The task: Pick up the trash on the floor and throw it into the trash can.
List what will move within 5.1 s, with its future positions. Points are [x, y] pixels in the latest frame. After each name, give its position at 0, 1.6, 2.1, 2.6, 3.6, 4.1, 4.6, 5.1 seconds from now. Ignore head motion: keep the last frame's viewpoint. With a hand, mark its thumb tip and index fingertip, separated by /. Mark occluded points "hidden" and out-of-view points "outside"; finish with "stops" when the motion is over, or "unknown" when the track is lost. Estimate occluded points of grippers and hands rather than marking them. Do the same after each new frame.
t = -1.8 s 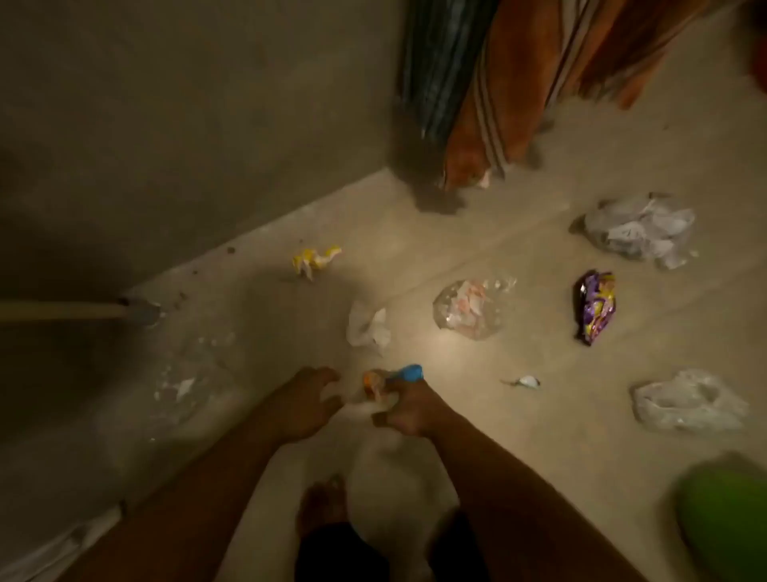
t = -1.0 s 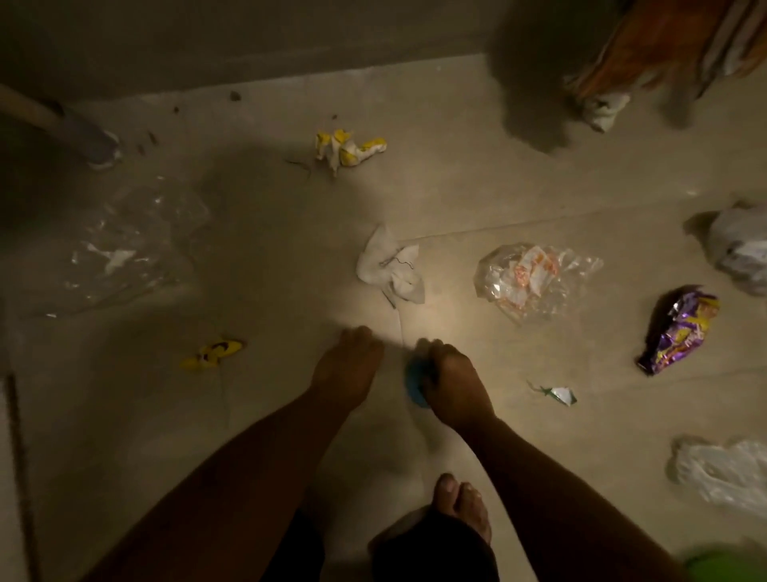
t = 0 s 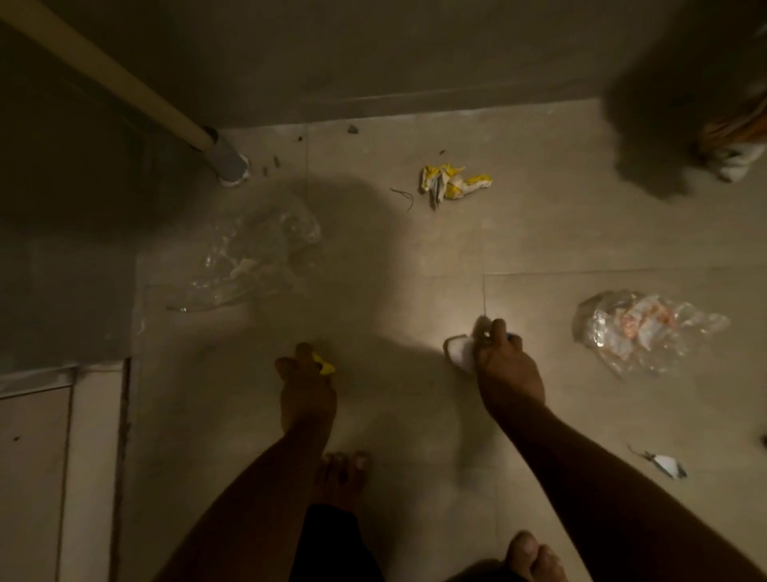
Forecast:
white tissue: [463, 352] [441, 226] hidden hidden [665, 503] [579, 483] [593, 475] outside
small yellow wrapper: [322, 365] [333, 334] [441, 383] [566, 482] [625, 388] [636, 347] hidden hidden
clear plastic bag: [252, 256] [324, 301] [480, 353] [644, 475] outside [614, 544] [640, 548] outside
yellow and white crumpled wrapper: [451, 182] [451, 189] hidden hidden hidden [667, 501] [673, 492] hidden
clear wrapper with orange print: [641, 330] [641, 330] [641, 330] [641, 330] [641, 330] [663, 332] [639, 390] outside
small silver foil scrap: [666, 464] [666, 464] [666, 464] [666, 464] [670, 470] [603, 457] [615, 444] hidden
left hand: [322, 378]/[310, 350] [338, 340]/[327, 317] [442, 394]/[450, 368] [580, 552]/[616, 564] [682, 412]/[684, 348] [681, 374]/[664, 292] [654, 386]/[634, 370] outside
right hand: [485, 351]/[485, 335] [436, 221]/[435, 182] [481, 384]/[474, 385] [572, 479]/[570, 462] [696, 549]/[712, 503] [607, 532]/[624, 496] [620, 524]/[633, 485] outside

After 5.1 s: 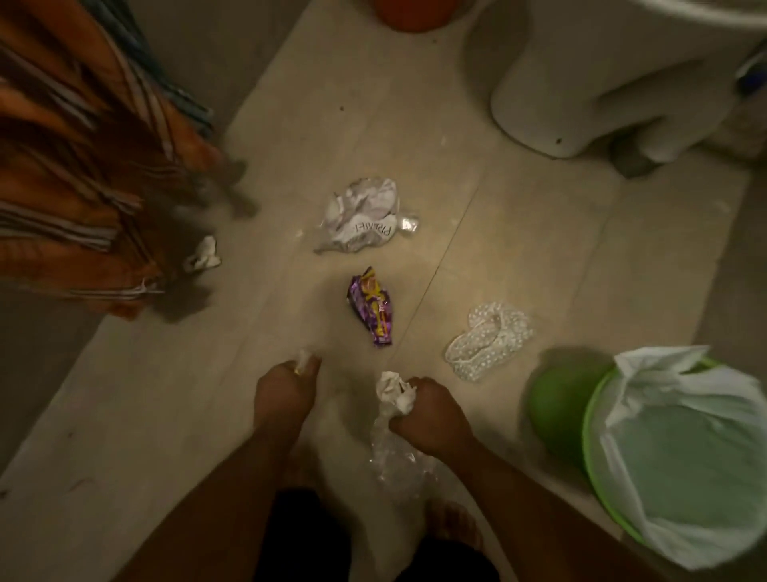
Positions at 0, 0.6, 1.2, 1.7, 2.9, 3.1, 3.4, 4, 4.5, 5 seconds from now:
white tissue: [393, 394] [419, 373] [466, 340] [431, 347] [417, 355] [387, 325] [333, 302] [332, 303] [437, 364] [531, 380]
small yellow wrapper: hidden [353, 319] [384, 339] [377, 280] [284, 281] [252, 275] [233, 277] [257, 283] [369, 300] [464, 283]
clear plastic bag: [401, 462] [408, 430] [448, 393] [423, 391] [414, 384] [386, 361] [356, 351] [356, 339] [421, 408] [483, 414]
clear wrapper with orange print: [303, 361] [363, 311] hidden hidden hidden hidden hidden hidden hidden hidden
purple snack wrapper: [372, 306] [372, 306] [384, 327] [387, 278] [292, 276] [262, 276] [246, 295] [273, 296] [379, 305] [476, 286]
white dotted plastic cap: [489, 340] [489, 340] [489, 340] [438, 332] [415, 337] [386, 304] [332, 290] [334, 290] [442, 345] [495, 349]
printed Premier plastic bag: [363, 216] [363, 216] [363, 216] [363, 216] [289, 291] [262, 293] [249, 283] [272, 286] [381, 323] [459, 339]
left hand: [318, 349]/[309, 387] [358, 336]/[353, 298] [386, 338]/[378, 311] [384, 285]/[377, 274] [300, 286]/[261, 257] [269, 281]/[248, 274] [244, 287]/[232, 267] [271, 289]/[256, 275] [388, 316]/[378, 310] [505, 311]/[486, 301]
right hand: [392, 424]/[404, 408] [407, 400]/[415, 388] [450, 365]/[498, 313] [430, 360]/[444, 337] [417, 369]/[421, 341] [380, 331]/[394, 320] [349, 311]/[343, 289] [347, 307]/[346, 291] [423, 380]/[445, 343] [492, 406]/[519, 376]

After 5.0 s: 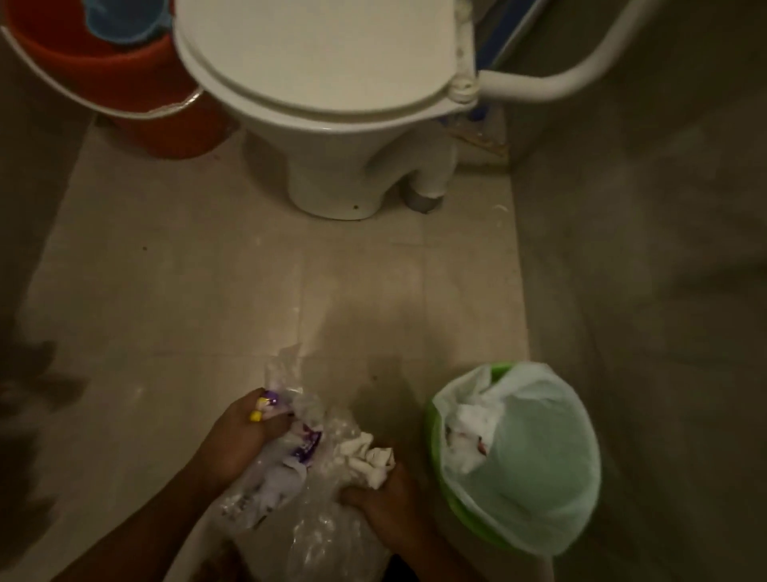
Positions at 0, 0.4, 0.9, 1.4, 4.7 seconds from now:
small yellow wrapper: [258, 412] [355, 429] [452, 478] [451, 489] hidden
clear plastic bag: [330, 522] [558, 465] [519, 449] [492, 438] [438, 421]
purple snack wrapper: [276, 404] [346, 418] [435, 478] [427, 482] [492, 441]
printed Premier plastic bag: [273, 468] [360, 494] [457, 519] [373, 482] hidden
left hand: [299, 424]/[296, 410] [407, 446]/[389, 426] [476, 503]/[468, 447] [460, 485]/[448, 465] unknown
right hand: [336, 508]/[356, 460] [595, 451]/[553, 428] unknown

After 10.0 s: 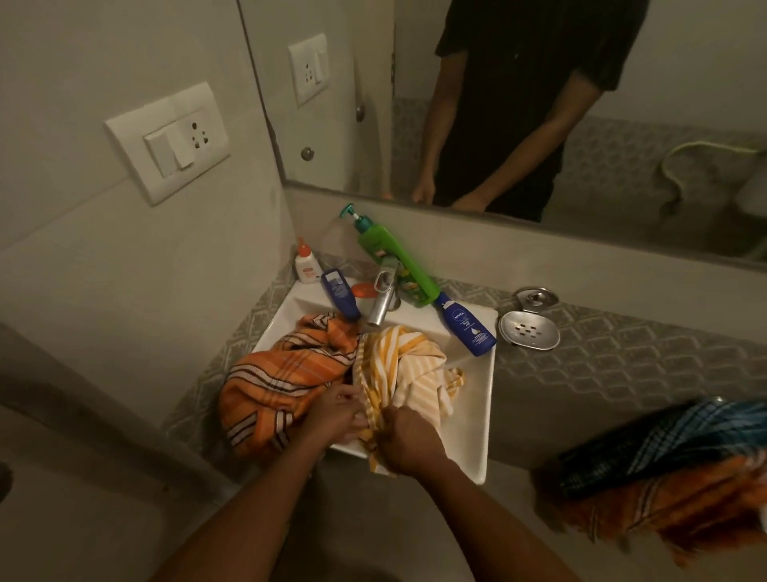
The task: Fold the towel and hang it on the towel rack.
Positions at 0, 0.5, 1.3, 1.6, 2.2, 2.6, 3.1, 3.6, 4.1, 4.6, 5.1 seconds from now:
yellow and white striped towel: [401, 378] [404, 417] [475, 486] outside outside outside outside outside outside outside outside
left hand: [360, 403]/[359, 392] [389, 367]/[389, 394] [496, 566]/[473, 487] outside outside [504, 553]/[516, 574] [389, 461]/[391, 470] [464, 525]/[453, 543] outside [401, 523]/[393, 516] [457, 558]/[456, 564]
right hand: [377, 431]/[383, 421] [399, 474]/[400, 492] [490, 495]/[510, 469] outside outside [504, 555]/[518, 536] outside outside outside outside outside

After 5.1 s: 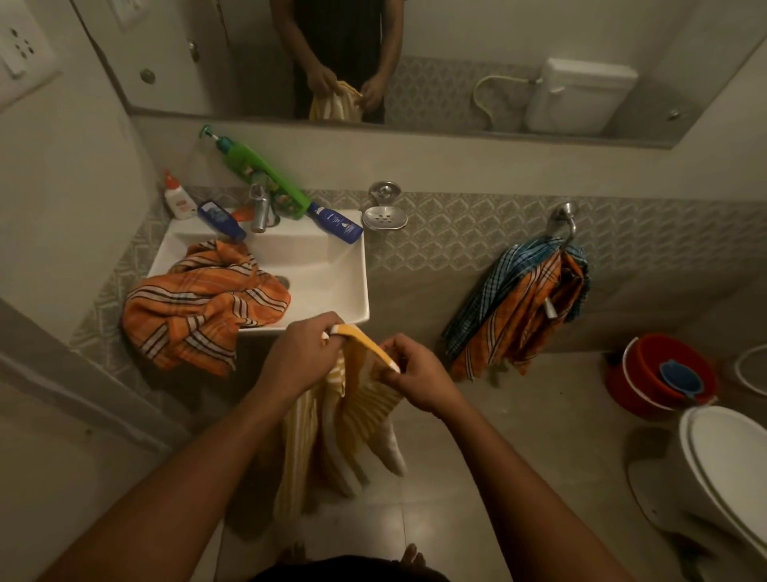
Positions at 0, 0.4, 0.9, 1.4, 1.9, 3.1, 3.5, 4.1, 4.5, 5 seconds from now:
yellow and white striped towel: [342, 414] [342, 396] [370, 380] [398, 390] [421, 384] [427, 438] [424, 447] [412, 459] [376, 442] [330, 433]
left hand: [343, 328]/[344, 335] [319, 310]/[323, 314] [353, 312]/[354, 318] [395, 342]/[395, 283] [415, 328]/[406, 333] [409, 381]/[407, 376] [394, 411]/[398, 407] [390, 391]/[386, 390] [338, 406]/[325, 407] [330, 378]/[327, 375]
right hand: [376, 373]/[380, 359] [421, 365]/[415, 376] [392, 324]/[416, 284] [397, 333]/[407, 318] [437, 309]/[451, 319] [421, 385]/[429, 365] [430, 392]/[433, 383] [388, 402]/[393, 390] [401, 364]/[416, 366] [374, 407]/[390, 357]

